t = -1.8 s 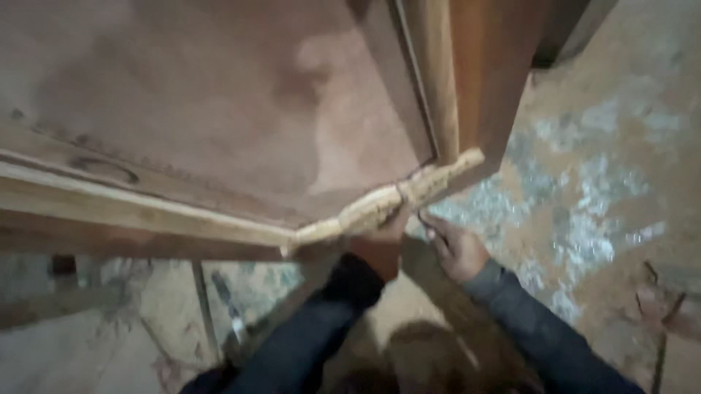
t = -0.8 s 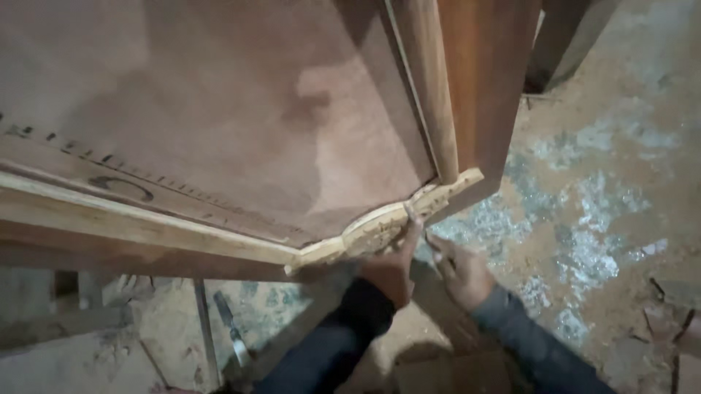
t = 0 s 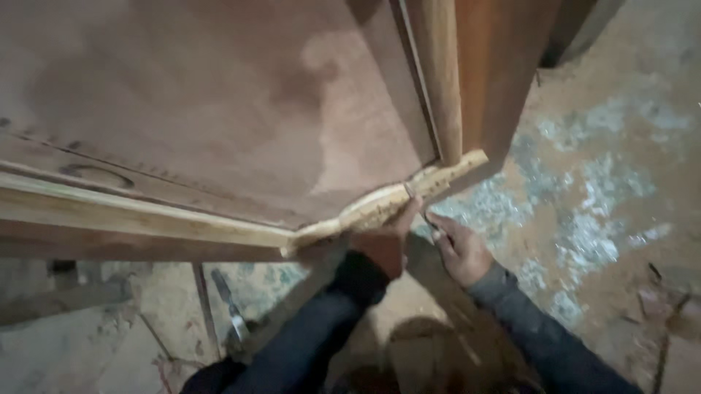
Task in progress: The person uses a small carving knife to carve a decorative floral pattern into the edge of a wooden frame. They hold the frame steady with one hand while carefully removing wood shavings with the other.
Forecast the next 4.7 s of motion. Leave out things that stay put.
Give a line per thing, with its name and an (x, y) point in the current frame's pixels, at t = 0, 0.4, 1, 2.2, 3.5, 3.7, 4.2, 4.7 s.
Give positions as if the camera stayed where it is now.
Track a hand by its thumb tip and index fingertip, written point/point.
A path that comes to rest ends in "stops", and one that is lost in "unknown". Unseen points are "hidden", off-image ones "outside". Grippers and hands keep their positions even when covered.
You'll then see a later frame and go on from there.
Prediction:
small carving knife: (422, 209) (422, 216) (422, 210) (417, 210) (408, 212) stops
left hand: (405, 254)/(415, 203) (406, 268)/(408, 214) (399, 241)/(414, 197) (402, 257)/(408, 205) (403, 268)/(396, 205) (405, 262)/(400, 201) (411, 270)/(397, 203) (411, 272)/(399, 203)
right hand: (436, 238)/(431, 218) (439, 247)/(433, 227) (434, 233)/(429, 211) (435, 239)/(428, 218) (426, 238)/(417, 215) (431, 241)/(422, 221) (432, 244)/(417, 212) (429, 242)/(421, 216)

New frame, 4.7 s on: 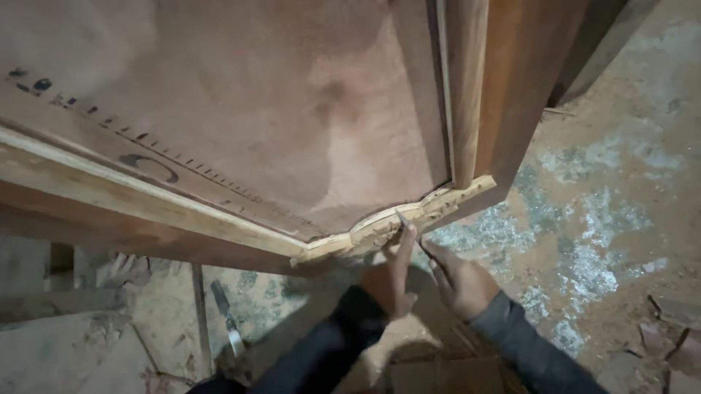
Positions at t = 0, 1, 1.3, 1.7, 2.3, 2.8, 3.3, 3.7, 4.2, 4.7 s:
small carving knife: (416, 235) (434, 237) (433, 237) (428, 233) (432, 230) (435, 236) (433, 232) (433, 239) (429, 228) (430, 234)
left hand: (414, 294)/(405, 224) (423, 278)/(431, 219) (423, 286)/(431, 222) (412, 288)/(419, 227) (416, 286)/(423, 223) (426, 292)/(430, 215) (415, 275)/(423, 222) (416, 289)/(424, 222) (408, 272)/(421, 219) (416, 275)/(424, 215)
right hand: (433, 264)/(426, 238) (445, 267)/(442, 240) (445, 262)/(441, 239) (439, 263)/(437, 240) (442, 261)/(439, 239) (445, 260)/(443, 238) (445, 260)/(440, 239) (447, 269)/(443, 247) (443, 256)/(438, 236) (443, 256)/(437, 235)

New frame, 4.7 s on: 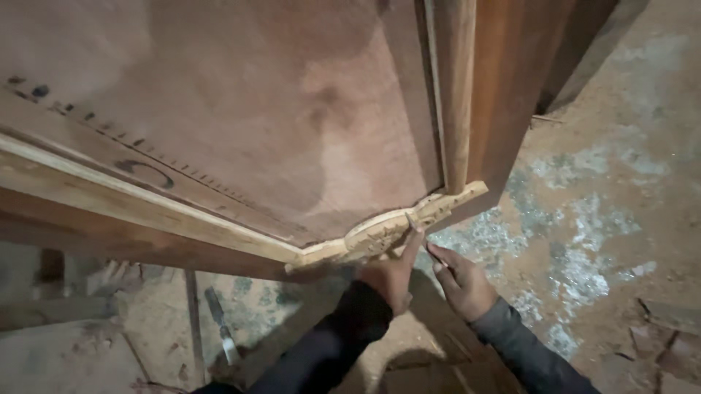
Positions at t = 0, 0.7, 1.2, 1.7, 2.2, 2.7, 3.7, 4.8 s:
left hand: (411, 280)/(418, 219) (404, 287)/(418, 224) (403, 285)/(411, 224) (403, 274)/(419, 223) (401, 289)/(409, 232) (401, 293)/(412, 233) (402, 288)/(410, 229) (406, 298)/(402, 232)

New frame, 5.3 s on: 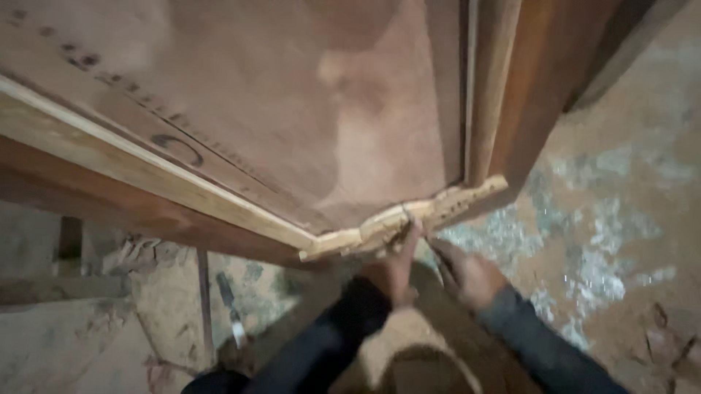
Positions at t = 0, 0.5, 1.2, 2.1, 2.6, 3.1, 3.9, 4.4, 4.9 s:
small carving knife: (422, 233) (427, 229) (429, 235) (437, 229) (446, 242) (450, 229) (475, 231) (476, 226) (481, 235)
left hand: (416, 294)/(415, 226) (418, 293)/(413, 218) (418, 292)/(418, 223) (419, 280)/(437, 220) (425, 288)/(444, 223) (429, 259)/(448, 205) (472, 298)/(467, 227) (473, 298)/(467, 223) (475, 308)/(470, 225)
right hand: (441, 260)/(434, 235) (444, 257)/(437, 235) (445, 261)/(439, 238) (448, 258)/(446, 240) (453, 261)/(453, 240) (461, 251)/(460, 231) (488, 271)/(483, 238) stops

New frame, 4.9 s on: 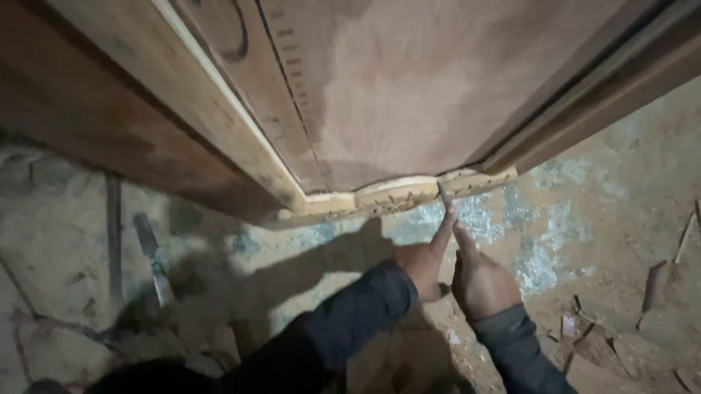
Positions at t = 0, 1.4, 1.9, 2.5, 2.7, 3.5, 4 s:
small carving knife: (452, 216) (473, 202) (449, 209) (448, 203) (450, 211) (447, 202) (449, 209)
left hand: (431, 283)/(442, 204) (458, 278)/(463, 200) (439, 282)/(438, 201) (445, 279)/(440, 200) (450, 280)/(443, 202) (442, 278)/(440, 200) (442, 282)/(439, 204)
right hand: (458, 253)/(458, 221) (469, 254)/(476, 221) (454, 253)/(455, 225) stops

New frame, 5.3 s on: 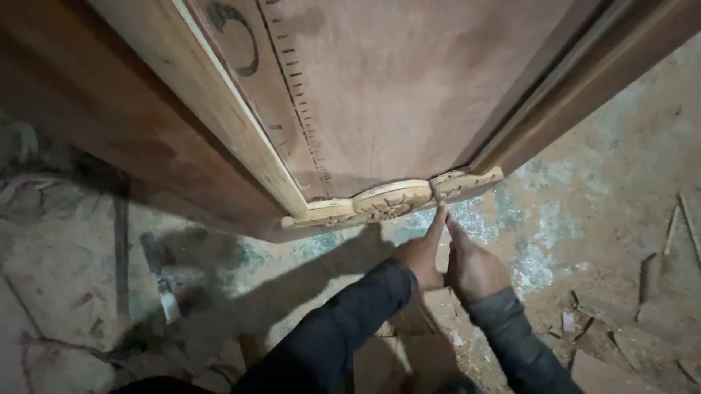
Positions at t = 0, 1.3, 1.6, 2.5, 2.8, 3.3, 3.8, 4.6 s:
small carving knife: (444, 208) (447, 209) (473, 207) (487, 206) (466, 201) (497, 195) (472, 191) (474, 194)
left hand: (444, 282)/(437, 202) (436, 268)/(438, 202) (446, 256)/(468, 200) (457, 259)/(481, 195) (452, 257)/(466, 190) (465, 244)/(488, 186) (452, 250)/(462, 188) (453, 259)/(459, 194)
right hand: (452, 252)/(451, 222) (457, 245)/(455, 220) (492, 240)/(487, 215) (506, 232)/(490, 206) (497, 227)/(478, 200) (518, 219)/(498, 195) (499, 221)/(477, 197) (500, 214)/(480, 196)

